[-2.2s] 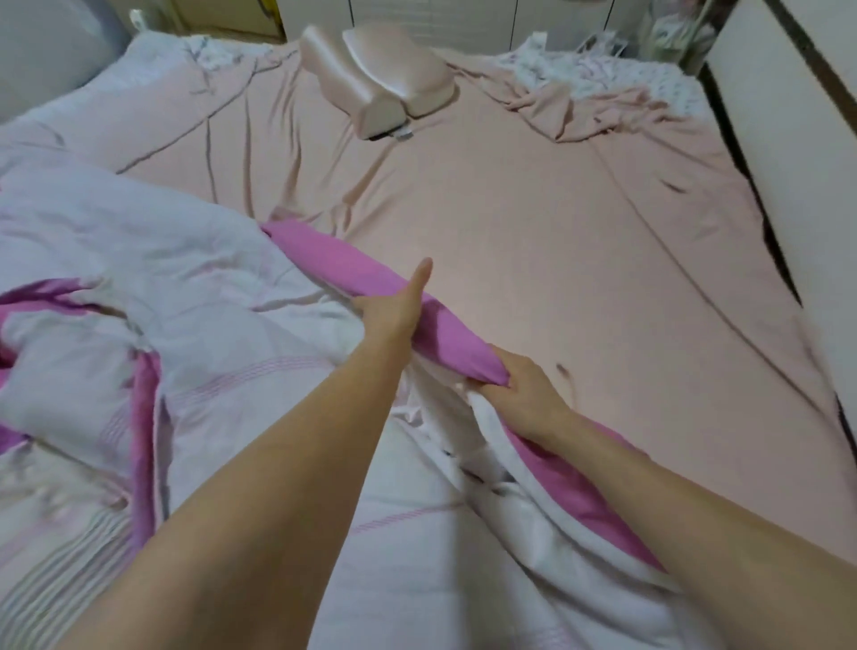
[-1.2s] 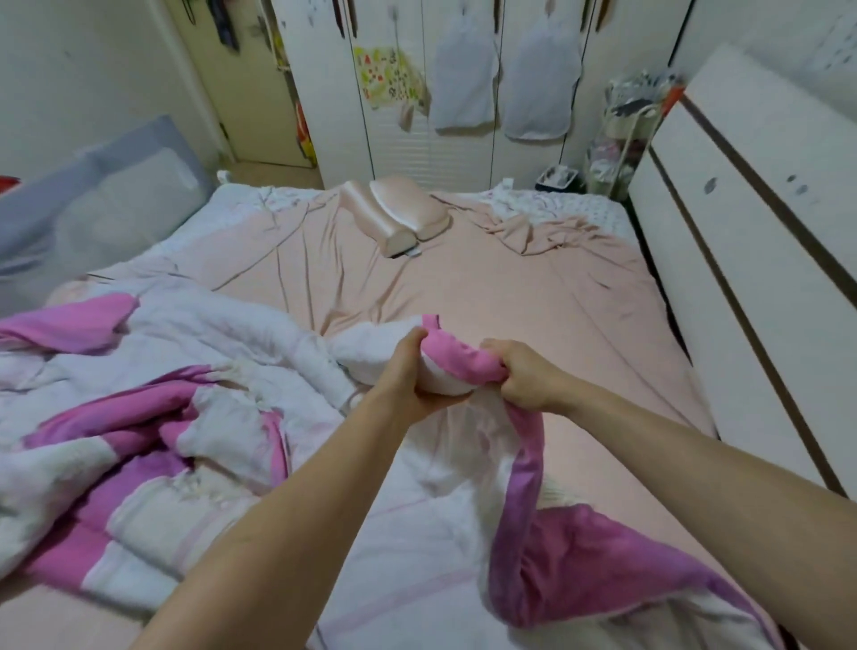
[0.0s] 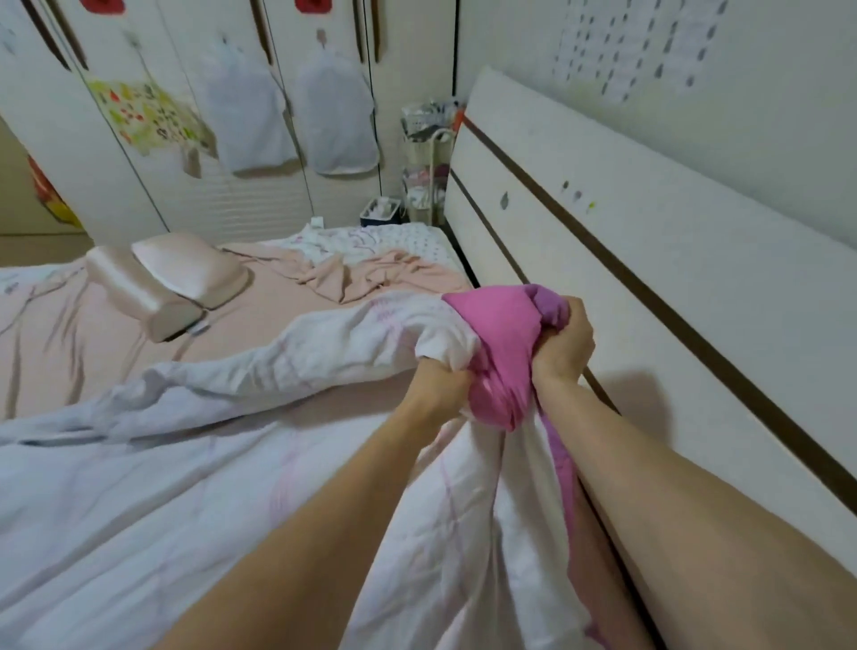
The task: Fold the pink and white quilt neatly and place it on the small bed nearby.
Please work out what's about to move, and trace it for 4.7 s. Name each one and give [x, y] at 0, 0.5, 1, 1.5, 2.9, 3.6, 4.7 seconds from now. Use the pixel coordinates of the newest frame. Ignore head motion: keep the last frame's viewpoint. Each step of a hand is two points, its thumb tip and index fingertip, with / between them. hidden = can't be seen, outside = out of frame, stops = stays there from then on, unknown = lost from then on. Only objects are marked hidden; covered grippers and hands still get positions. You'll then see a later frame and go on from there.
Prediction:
pink and white quilt: [268, 469] [237, 490] [208, 639] [208, 639] outside outside [328, 614]
left hand: [472, 371]/[470, 352] [431, 460]/[411, 435] outside outside unknown
right hand: [555, 318]/[537, 317] [506, 491]/[506, 496] outside outside unknown

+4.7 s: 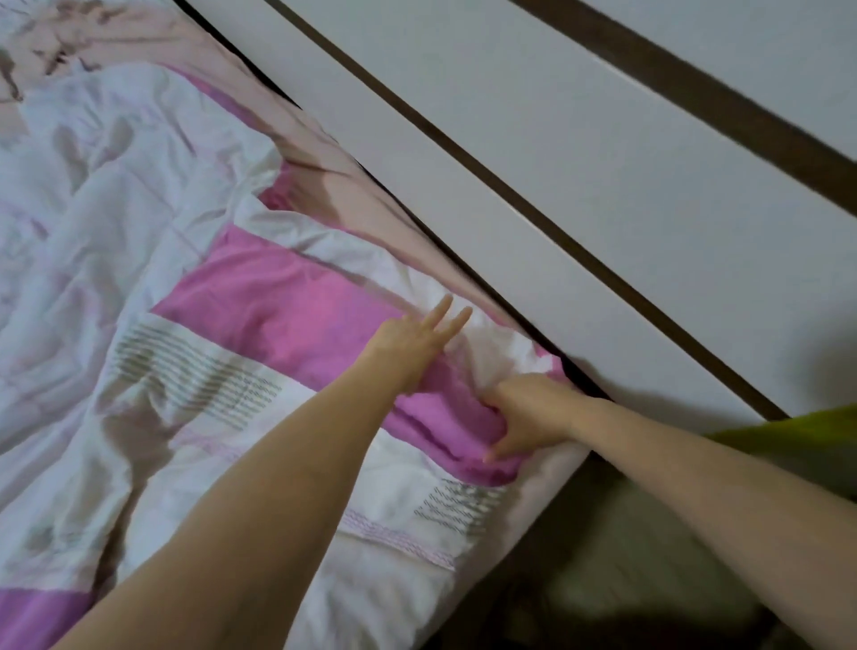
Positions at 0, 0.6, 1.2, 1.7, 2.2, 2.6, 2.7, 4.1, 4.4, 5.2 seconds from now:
pink and white quilt: [188, 375] [251, 323] [224, 363] [240, 348] [223, 372] outside outside hidden outside outside
left hand: [407, 377]/[464, 303] [604, 331]/[612, 312] [447, 380]/[428, 336] [417, 293]/[400, 287] [370, 364]/[362, 344] outside outside unknown
right hand: [484, 457]/[485, 419] [727, 394]/[720, 383] [557, 410]/[548, 381] [509, 306]/[515, 279] [440, 357]/[452, 332] [162, 512]/[181, 512] outside unknown

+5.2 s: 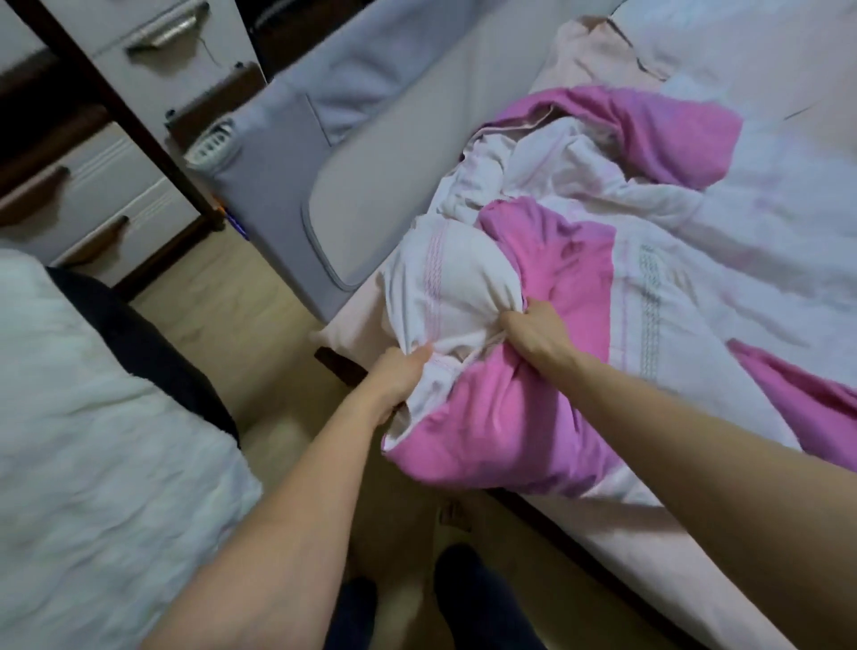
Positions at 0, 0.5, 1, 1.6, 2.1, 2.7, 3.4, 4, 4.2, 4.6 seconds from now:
pink and white quilt: [669, 295] [599, 399] [536, 378] [574, 434] [565, 531] outside [750, 307] [725, 228] [710, 216] [678, 162]
left hand: [434, 343]/[423, 360] [186, 369]/[215, 352] [176, 409]/[196, 412] [152, 375]/[182, 381] [98, 311]/[119, 358] [127, 328]/[117, 375] [415, 221]/[419, 207] [566, 166]/[574, 120] [579, 167]/[591, 108] [534, 119]/[512, 100]
right hand: [503, 318]/[503, 322] [300, 372]/[309, 378] [255, 258]/[291, 235] [280, 583]/[318, 498] [161, 533]/[195, 513] [341, 520]/[380, 542] [509, 325]/[496, 321] [631, 129]/[640, 195] [628, 126]/[624, 155] [543, 72]/[582, 96]

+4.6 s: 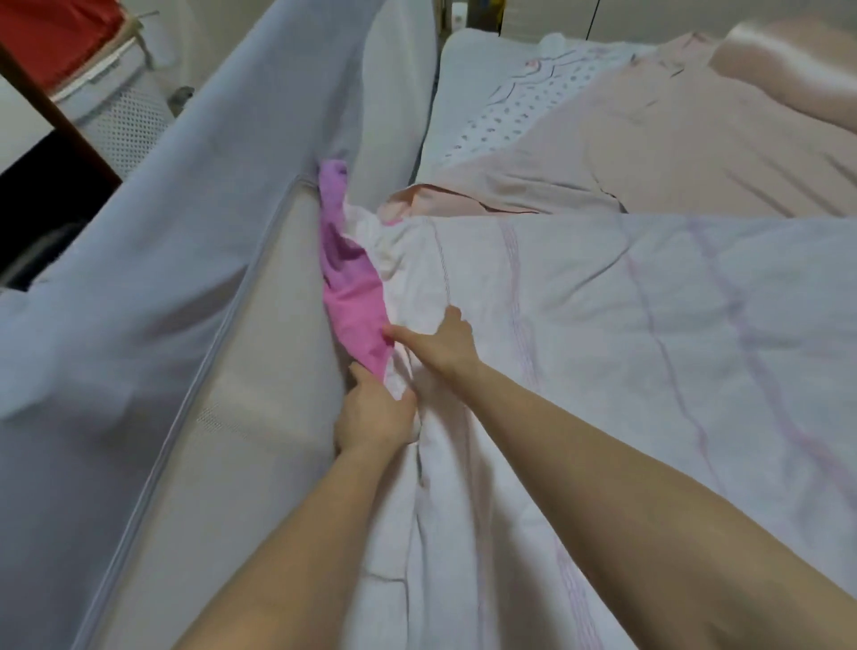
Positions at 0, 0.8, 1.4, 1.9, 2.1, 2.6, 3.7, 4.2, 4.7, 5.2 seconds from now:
pink and white quilt: [656, 389] [636, 459] outside hidden hidden hidden hidden hidden outside outside
left hand: [400, 385]/[354, 362] [336, 421]/[345, 379] outside unknown
right hand: [379, 326]/[447, 306] [396, 496]/[390, 445] outside unknown

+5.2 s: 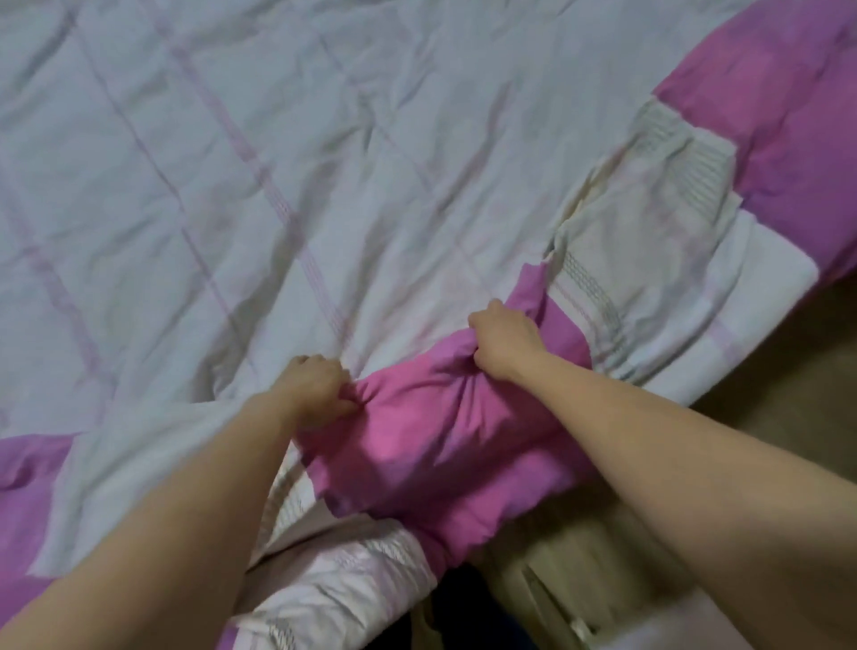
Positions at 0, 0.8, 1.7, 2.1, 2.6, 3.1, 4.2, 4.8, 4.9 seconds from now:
pink and white quilt: [415, 268] [468, 186] [477, 50] [521, 59] outside outside [745, 32] [668, 175] [663, 187]
left hand: [359, 397]/[338, 392] [470, 281]/[450, 285] [473, 104]/[466, 116] [500, 148]/[483, 145] [724, 48]/[695, 37] outside/[774, 9] [792, 131]/[794, 104] [753, 258]/[768, 214] [751, 261]/[765, 217]
right hand: [485, 339]/[474, 322] [510, 247]/[503, 225] [541, 79]/[581, 59] [591, 93]/[591, 100] outside outside outside [768, 292]/[707, 307] [757, 299]/[710, 308]

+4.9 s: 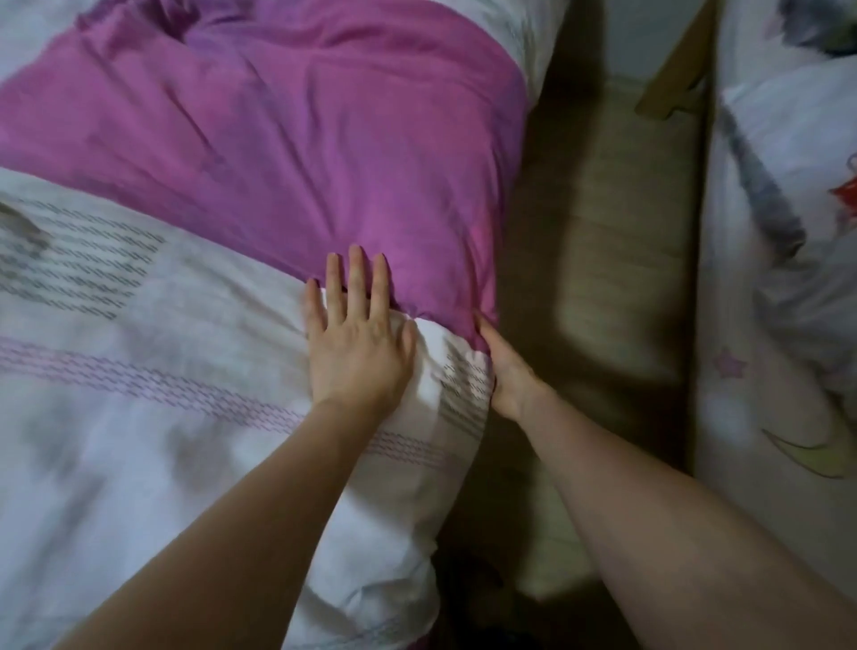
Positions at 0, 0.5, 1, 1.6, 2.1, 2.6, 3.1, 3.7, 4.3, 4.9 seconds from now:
pink and white quilt: [254, 288] [124, 210] outside outside outside outside outside outside outside outside
left hand: [408, 310]/[376, 250] [660, 448]/[486, 285] outside unknown
right hand: [464, 310]/[441, 339] [551, 164]/[513, 215] outside outside outside outside outside outside outside outside

